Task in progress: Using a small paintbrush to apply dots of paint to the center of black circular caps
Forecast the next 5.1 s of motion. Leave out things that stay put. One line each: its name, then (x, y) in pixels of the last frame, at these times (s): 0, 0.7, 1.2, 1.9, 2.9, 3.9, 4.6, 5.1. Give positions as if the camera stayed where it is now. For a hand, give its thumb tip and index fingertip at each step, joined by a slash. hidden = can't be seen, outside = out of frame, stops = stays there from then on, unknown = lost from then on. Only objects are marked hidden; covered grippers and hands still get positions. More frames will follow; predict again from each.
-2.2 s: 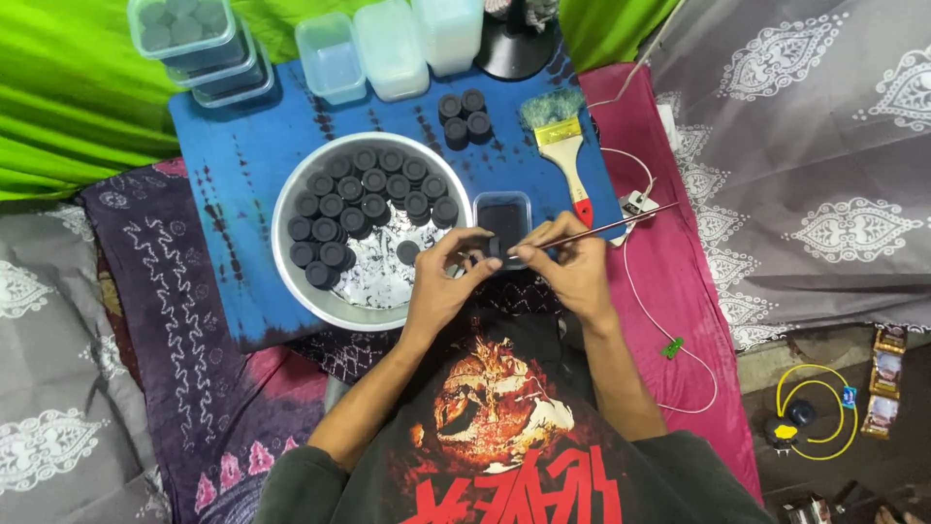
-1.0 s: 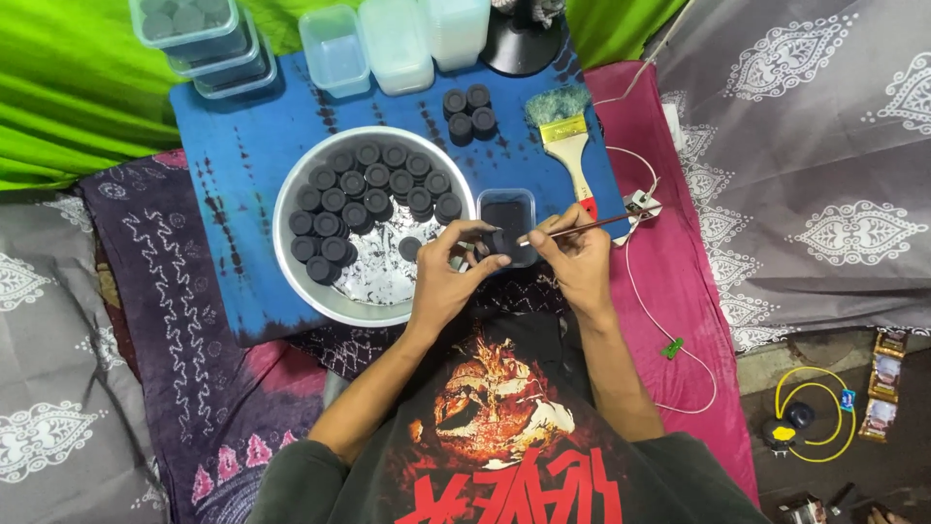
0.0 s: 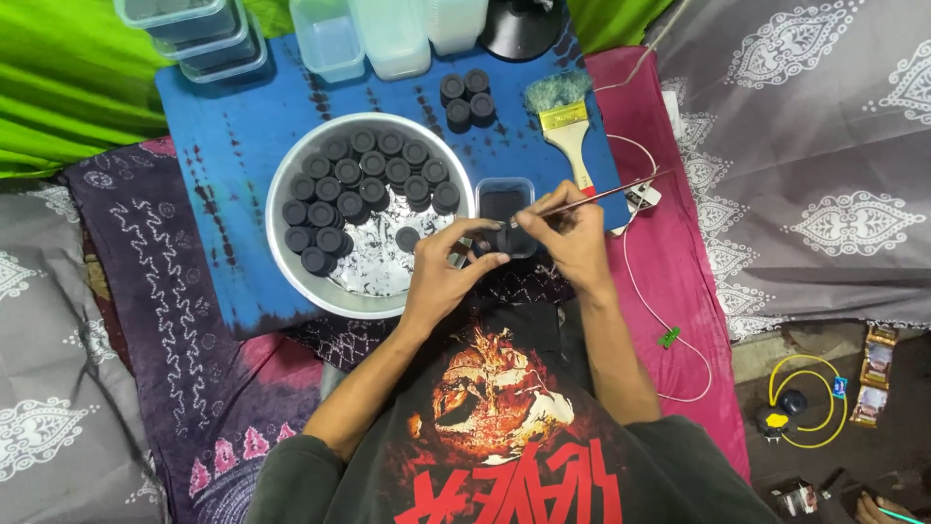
thin dark red paintbrush: (591, 198) (588, 208) (600, 213) (616, 215) (609, 220) (596, 220) (600, 211) (595, 216)
left hand: (508, 255)/(499, 226) (504, 251)/(490, 221) (496, 231)/(491, 203) (510, 242)/(500, 215) (498, 242)/(488, 230) (492, 245)/(481, 232) stops

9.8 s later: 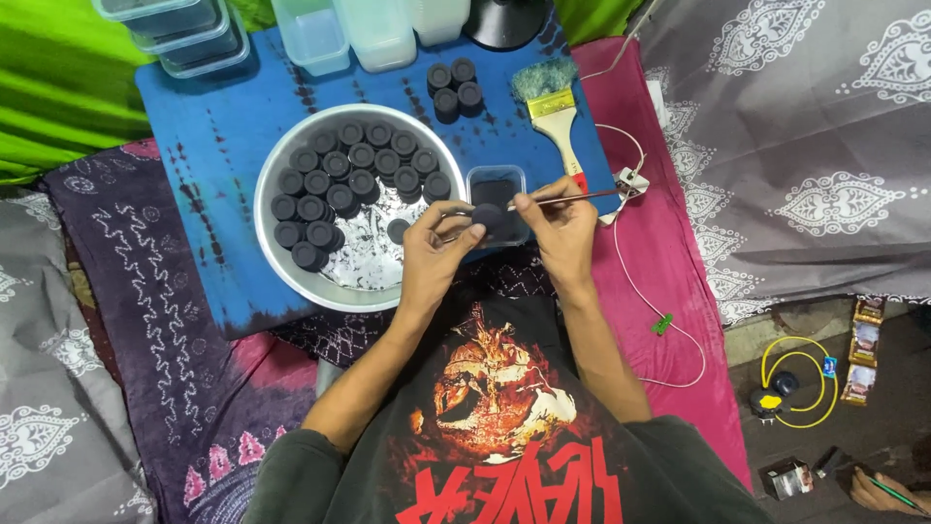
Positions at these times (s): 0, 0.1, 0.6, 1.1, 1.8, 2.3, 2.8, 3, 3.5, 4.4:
thin dark red paintbrush: (582, 196) (583, 198) (580, 198) (586, 202) (563, 245) (607, 217) (588, 213) (581, 210) (597, 223) (586, 207)
left hand: (485, 225)/(477, 206) (486, 225)/(476, 201) (480, 222)/(478, 197) (477, 219)/(472, 198) (500, 233)/(488, 201) (499, 240)/(478, 206) (496, 243)/(486, 208) (498, 242)/(484, 200) (494, 242)/(486, 214) (489, 241)/(484, 202)
right hand: (517, 196)/(534, 204) (523, 198)/(540, 206) (516, 203)/(533, 209) (508, 207)/(533, 211) (497, 234)/(499, 217) (526, 221)/(540, 217) (522, 222)/(536, 223) (520, 219)/(532, 220) (516, 230)/(534, 231) (512, 217)/(529, 217)

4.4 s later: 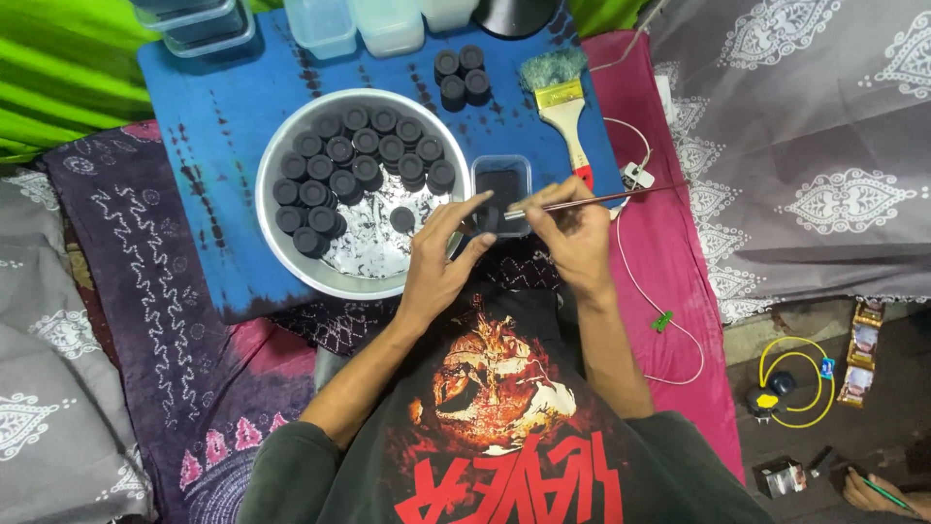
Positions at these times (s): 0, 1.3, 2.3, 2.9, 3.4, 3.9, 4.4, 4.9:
right hand: (518, 208)/(535, 208) (521, 208)/(535, 210) (519, 214)/(533, 213) (534, 187)/(545, 193) (540, 190)/(551, 194) (536, 199)/(550, 201) (528, 214)/(541, 214) (521, 207)/(536, 209)

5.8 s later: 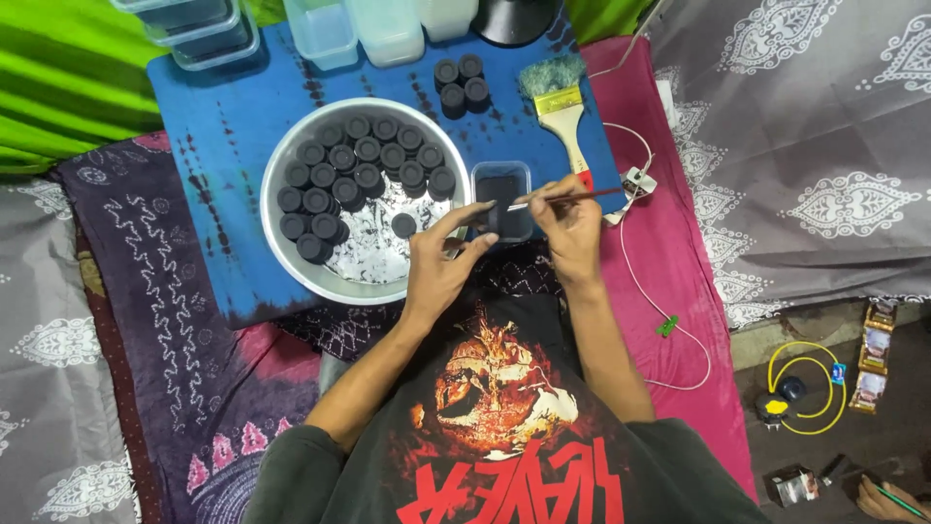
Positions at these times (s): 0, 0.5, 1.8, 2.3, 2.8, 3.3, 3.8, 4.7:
left hand: (498, 233)/(493, 200) (498, 234)/(493, 202) (497, 232)/(487, 202) (488, 227)/(474, 196) (483, 221)/(478, 196) (482, 219)/(478, 195) (481, 214)/(480, 192) (474, 213)/(484, 192)
right hand: (531, 196)/(541, 202) (522, 200)/(536, 204) (538, 189)/(550, 196) (527, 198)/(541, 205) (515, 211)/(532, 213) (521, 212)/(535, 214) (523, 200)/(539, 205) (532, 202)/(545, 206)

